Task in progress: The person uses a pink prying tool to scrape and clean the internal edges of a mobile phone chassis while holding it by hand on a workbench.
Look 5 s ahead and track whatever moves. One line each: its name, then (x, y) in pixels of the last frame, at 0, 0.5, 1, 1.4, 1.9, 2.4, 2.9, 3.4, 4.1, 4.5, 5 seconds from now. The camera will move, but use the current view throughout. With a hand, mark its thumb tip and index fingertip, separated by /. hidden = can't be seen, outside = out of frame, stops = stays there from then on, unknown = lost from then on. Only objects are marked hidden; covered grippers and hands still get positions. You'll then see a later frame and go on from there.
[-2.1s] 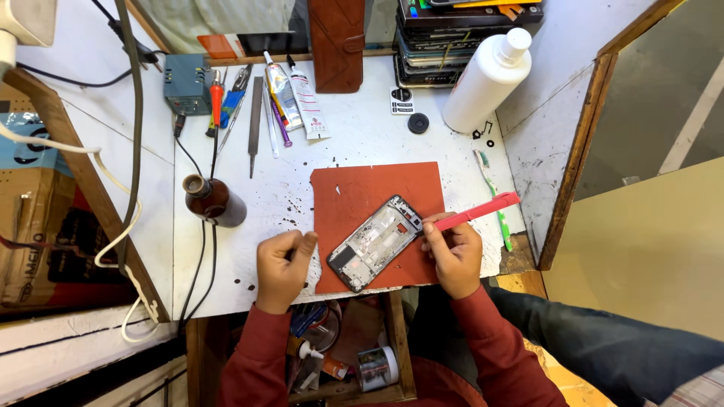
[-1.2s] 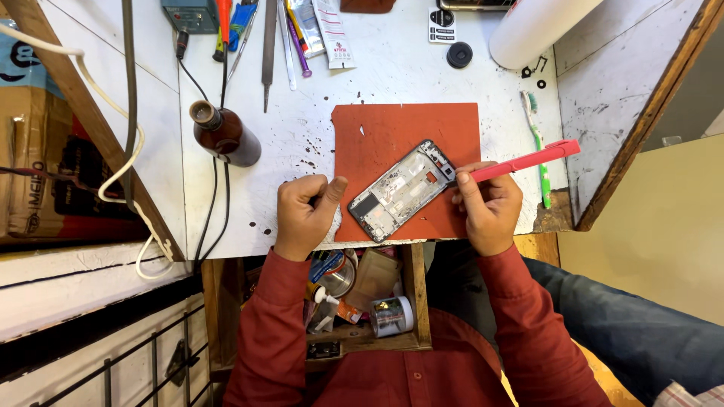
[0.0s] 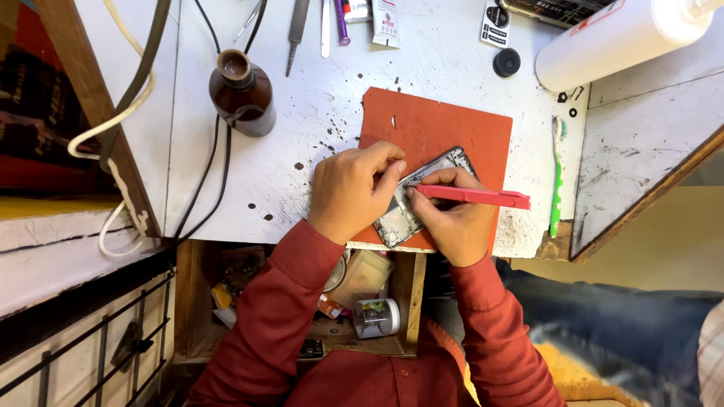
right hand: (411, 193)/(424, 186) (420, 185)/(436, 186) stops

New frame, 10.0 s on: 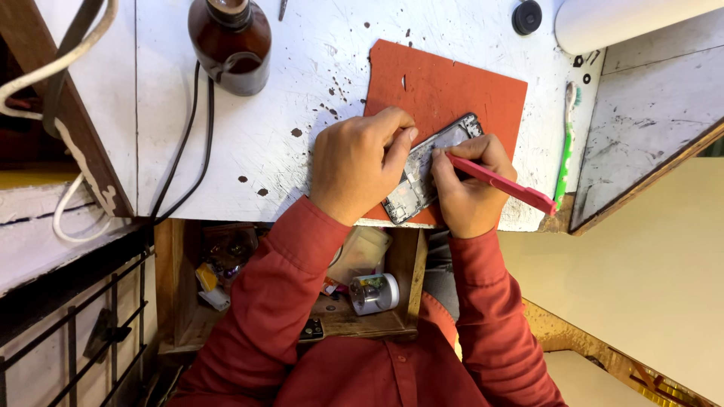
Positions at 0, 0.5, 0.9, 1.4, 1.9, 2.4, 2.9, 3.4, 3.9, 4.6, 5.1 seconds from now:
pink prying tool: (500, 183) (527, 191) (536, 196) (520, 177) (541, 185) (537, 184) (537, 179) (541, 182) stops
left hand: (412, 131)/(406, 132) (417, 134)/(412, 130) (444, 163)/(458, 133) (444, 157)/(439, 155) (444, 173)/(463, 141) (425, 166)/(444, 144) (427, 177)/(429, 148) (421, 166)/(419, 162) (418, 149)/(409, 147) (435, 197)/(430, 155) (439, 199)/(426, 193)
right hand: (437, 151)/(456, 159) (459, 152)/(481, 158) (484, 167)/(491, 161) (474, 166)/(481, 157) (497, 155)/(499, 153) (488, 155)/(495, 155) (487, 151)/(494, 151) (491, 152)/(499, 154) stops

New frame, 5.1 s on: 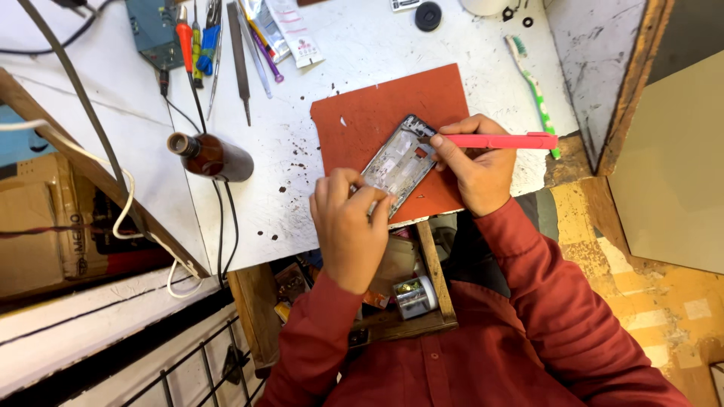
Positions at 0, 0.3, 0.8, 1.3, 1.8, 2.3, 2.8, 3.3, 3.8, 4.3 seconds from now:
left hand: (394, 199)/(382, 199) (434, 244)/(423, 237) (407, 223)/(390, 190) (404, 222)/(401, 220) (418, 189)/(405, 149) (417, 180)/(406, 157) (424, 174)/(409, 145) (405, 145)/(407, 140) (404, 148)/(408, 142) (407, 144)/(403, 135)
right hand: (436, 138)/(446, 136) (436, 139)/(445, 135) (434, 138)/(443, 134) (437, 140)/(446, 136) (445, 135)/(453, 130) (449, 135)/(456, 130) stops

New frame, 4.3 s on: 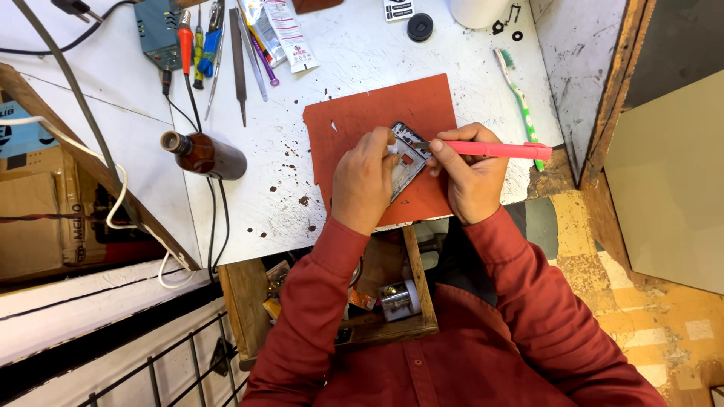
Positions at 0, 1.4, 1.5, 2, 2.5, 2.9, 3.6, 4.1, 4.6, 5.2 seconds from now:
pink prying tool: (493, 149) (499, 150) (500, 151) (489, 153) (474, 158) (444, 165) (426, 171) stops
left hand: (395, 154)/(390, 145) (399, 156)/(385, 149) (392, 155)/(379, 150) (408, 190)/(396, 160) (322, 146)/(327, 164) (345, 172)/(340, 174) (346, 176)/(342, 183) stops
right hand: (438, 144)/(446, 139) (444, 140)/(451, 138) (445, 140)/(451, 138) (438, 151)/(446, 145) (423, 164)/(426, 157) (391, 184)/(399, 162) (378, 176)/(385, 170) stops

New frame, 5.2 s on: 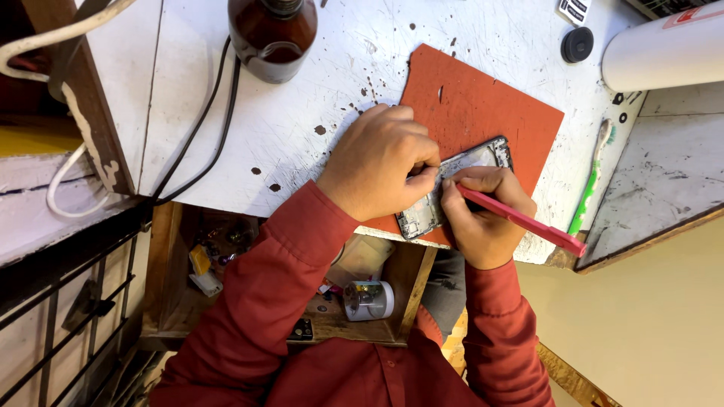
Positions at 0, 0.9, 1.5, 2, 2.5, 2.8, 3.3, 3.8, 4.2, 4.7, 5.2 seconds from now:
pink prying tool: (519, 218) (513, 220) (519, 221) (540, 223) (560, 222) (560, 222) (569, 231) (549, 219) (511, 215) stops
left hand: (431, 166)/(419, 171) (429, 169)/(417, 172) (430, 169)/(416, 175) (433, 170)/(433, 170) (435, 189)/(436, 191) (435, 186)/(433, 186) (465, 212)/(462, 203) (443, 223)/(452, 212) (423, 175)/(417, 173) stops
right hand: (450, 182)/(468, 187) (452, 182)/(469, 187) (452, 183)/(468, 190) (462, 184)/(482, 190) (486, 181)/(511, 189) (486, 181)/(508, 189) (502, 178)/(526, 186) (485, 177)/(505, 184) (438, 187)/(455, 190) (438, 182)/(456, 187) (444, 176)/(461, 184)

